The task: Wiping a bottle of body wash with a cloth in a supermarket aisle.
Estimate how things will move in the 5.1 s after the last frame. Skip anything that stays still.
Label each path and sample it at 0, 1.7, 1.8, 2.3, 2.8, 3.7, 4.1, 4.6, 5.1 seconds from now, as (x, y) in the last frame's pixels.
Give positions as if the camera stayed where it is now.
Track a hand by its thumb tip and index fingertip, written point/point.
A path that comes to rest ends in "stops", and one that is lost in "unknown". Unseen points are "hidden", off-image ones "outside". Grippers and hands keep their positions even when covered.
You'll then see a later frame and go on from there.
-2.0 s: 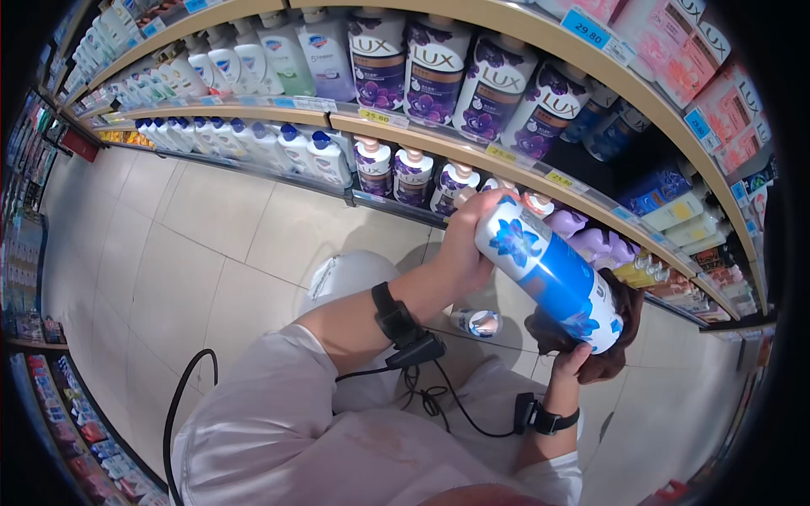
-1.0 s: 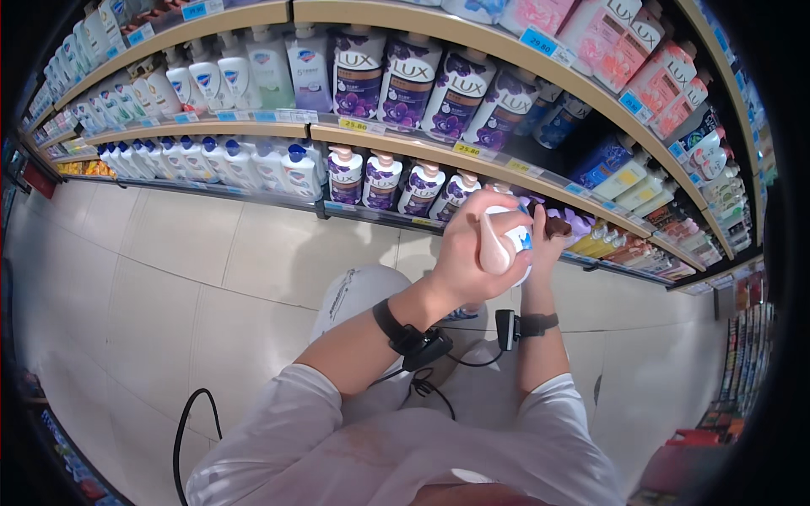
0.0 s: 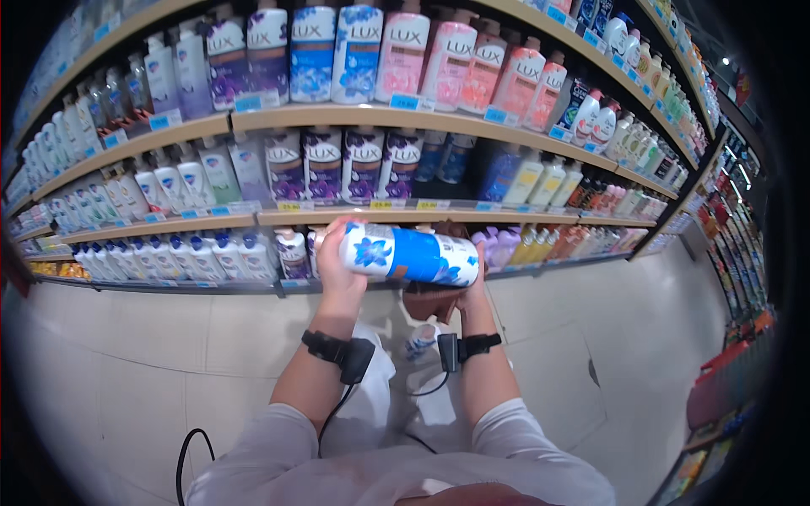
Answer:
blue and white LUX body wash pump bottle: (411, 254) (313, 270) (304, 272) (260, 311) (309, 285) (254, 295) (258, 294) (257, 292) (284, 278)
brown cloth: (433, 293) (379, 311) (372, 276) (336, 281) (378, 300) (338, 255) (345, 254) (339, 263) (349, 309)
left hand: (340, 227)/(348, 215) (247, 246)/(265, 231) (235, 257)/(252, 242) (221, 293)/(235, 284) (226, 289)/(244, 267) (217, 290)/(230, 272) (220, 284)/(231, 268) (214, 287)/(227, 274) (224, 287)/(243, 260)
right hand: (483, 235)/(445, 231) (362, 244)/(348, 255) (365, 236)/(350, 244) (328, 320)/(318, 281) (365, 230)/(334, 253) (317, 289)/(326, 223) (328, 284)/(325, 227) (329, 274)/(327, 237) (337, 263)/(319, 271)

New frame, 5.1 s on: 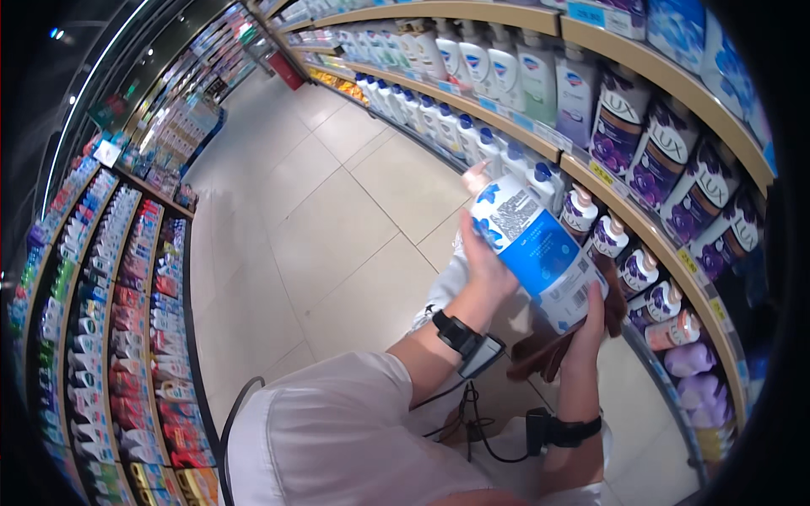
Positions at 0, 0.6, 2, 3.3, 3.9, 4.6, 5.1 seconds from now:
blue and white LUX body wash pump bottle: (537, 249) (525, 227) (525, 227) (529, 245) stops
brown cloth: (563, 339) (571, 266) (542, 314) (565, 266) (564, 282) (563, 278) (566, 287)
left hand: (467, 207)/(511, 194) (510, 213)/(526, 211) (490, 205)/(519, 182) (526, 223)/(564, 226) (528, 229)/(560, 242) (523, 226)/(553, 241) (516, 221)/(552, 225)
right hand: (599, 285)/(578, 271) (559, 280)/(576, 251) (579, 270)/(578, 251) (551, 279)/(576, 244) (547, 282)/(569, 245) (549, 273)/(569, 251) (565, 259)/(578, 255)

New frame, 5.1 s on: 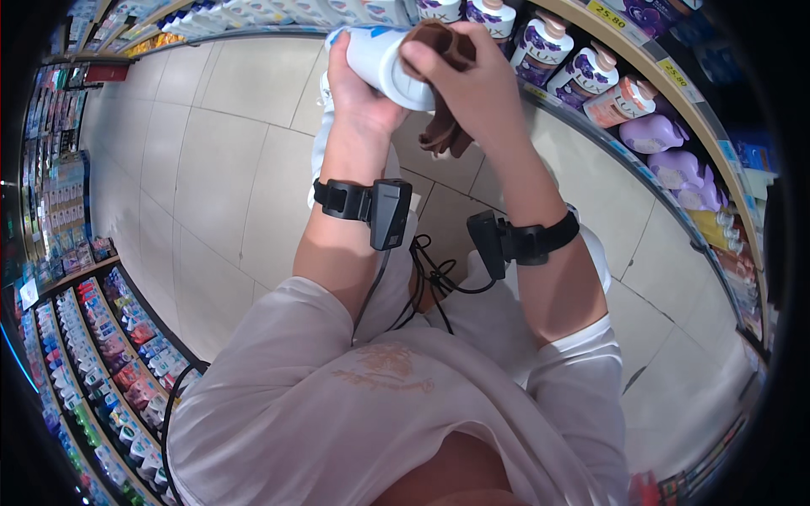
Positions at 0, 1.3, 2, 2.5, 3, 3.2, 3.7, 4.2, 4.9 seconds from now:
blue and white LUX body wash pump bottle: (377, 61) (370, 54) (359, 53) (370, 64) (376, 60) (385, 71) (381, 64) (374, 59) (365, 68)
brown cloth: (443, 78) (425, 96) (415, 69) (432, 83) (421, 67) (450, 116) (541, 70) (466, 38) (430, 57)
left hand: (343, 39)/(396, 22) (329, 39)/(370, 17) (320, 41)/(366, 18) (332, 47)/(378, 25) (349, 47)/(396, 32) (356, 50)/(392, 37) (331, 40)/(373, 21) (318, 48)/(357, 19) (314, 67)/(365, 31)
right hand: (416, 42)/(442, 36) (441, 45)/(434, 32) (376, 87)/(421, 16) (394, 110)/(422, 33) (394, 64)/(434, 21) (444, 37)/(457, 34) (590, 27)/(541, 1) (479, 20)/(466, 5) (413, 90)/(409, 38)

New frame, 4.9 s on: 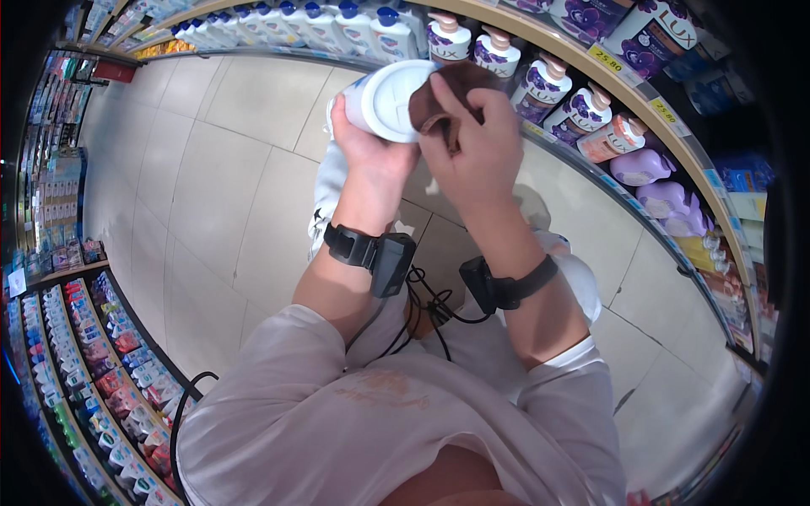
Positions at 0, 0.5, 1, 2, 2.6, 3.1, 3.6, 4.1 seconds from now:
brown cloth: (449, 99) (461, 89) (464, 77) (480, 97) (419, 116) (481, 100) (513, 94) (463, 98)
left hand: (335, 96)/(385, 65) (315, 94)/(359, 63) (334, 97)/(381, 69) (348, 88)/(392, 60) (327, 89)/(379, 58) (324, 87)/(362, 58) (341, 69)/(371, 47) (329, 71)/(366, 37)
right hand: (431, 128)/(433, 80) (448, 94)/(455, 65) (441, 96)/(448, 72) (470, 95)/(477, 85) (414, 137)/(417, 129) (477, 87)/(482, 84) (555, 62)/(542, 46) (473, 100)/(465, 77)

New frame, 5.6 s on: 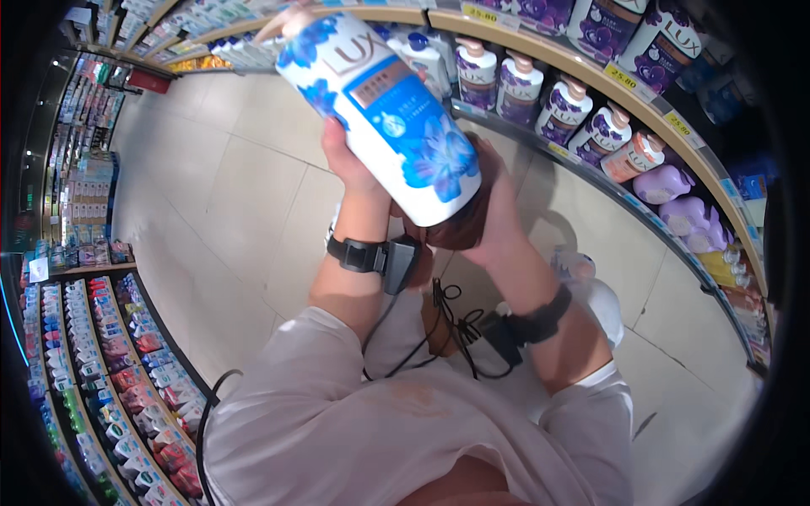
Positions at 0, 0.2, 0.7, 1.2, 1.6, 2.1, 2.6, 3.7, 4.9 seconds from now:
blue and white LUX body wash pump bottle: (385, 116) (416, 103) (415, 79) (510, 196) (464, 181) (406, 121) (429, 124) (457, 151) (431, 117)
brown cloth: (463, 215) (497, 192) (507, 157) (572, 118) (491, 157) (478, 158) (512, 110) (503, 119) (448, 239)
left hand: (321, 116)/(393, 65) (368, 97)/(403, 73) (377, 71)/(390, 51) (481, 145)/(528, 161) (451, 123)/(486, 135) (360, 87)/(411, 80) (384, 100)/(430, 86) (429, 100)/(460, 104) (353, 108)/(401, 68)
right hand: (478, 134)/(429, 136) (516, 132)/(486, 118) (501, 129)/(508, 143) (560, 135)/(565, 113) (494, 184)/(492, 146) (462, 192)/(449, 153) (501, 126)/(513, 99) (504, 143)/(506, 108) (517, 123)/(464, 116)

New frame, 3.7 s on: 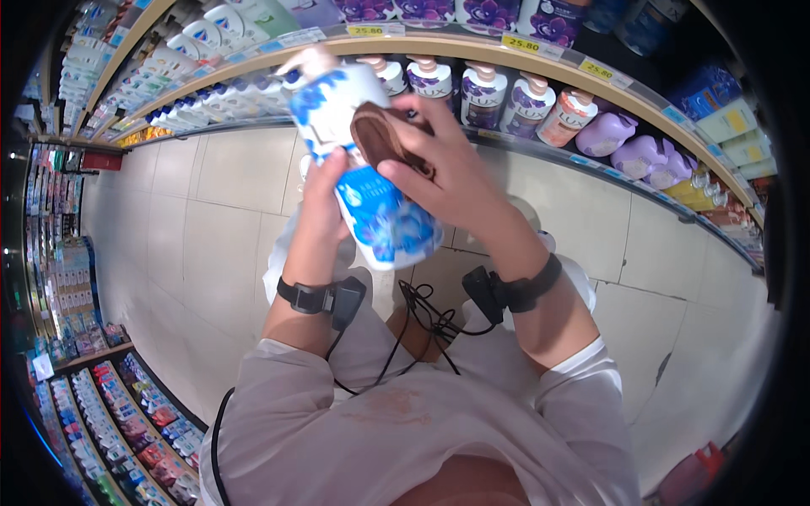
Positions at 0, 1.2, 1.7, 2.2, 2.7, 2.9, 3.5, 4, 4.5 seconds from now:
blue and white LUX body wash pump bottle: (367, 175) (322, 157) (374, 112) (465, 282) (475, 329) (506, 288) (657, 63) (668, 59) (656, 34)
brown cloth: (386, 137) (372, 262) (454, 142) (517, 213) (547, 304) (633, 182) (590, 159) (607, 132) (596, 137)
left hand: (325, 137)/(361, 128) (248, 175)/(289, 118) (419, 153)/(337, 99) (485, 277)/(485, 202) (475, 349)/(498, 284) (500, 327)/(508, 228) (687, 116)/(674, 26) (686, 90)/(685, 30) (653, 43)/outside
right hand: (391, 160)/(388, 125) (408, 133)/(356, 144) (450, 173)/(435, 109) (501, 254)/(498, 218) (574, 287)/(551, 274) (676, 175)/(655, 140) (646, 126)/(617, 103) (644, 107)/(641, 103) (627, 106)/(624, 102)

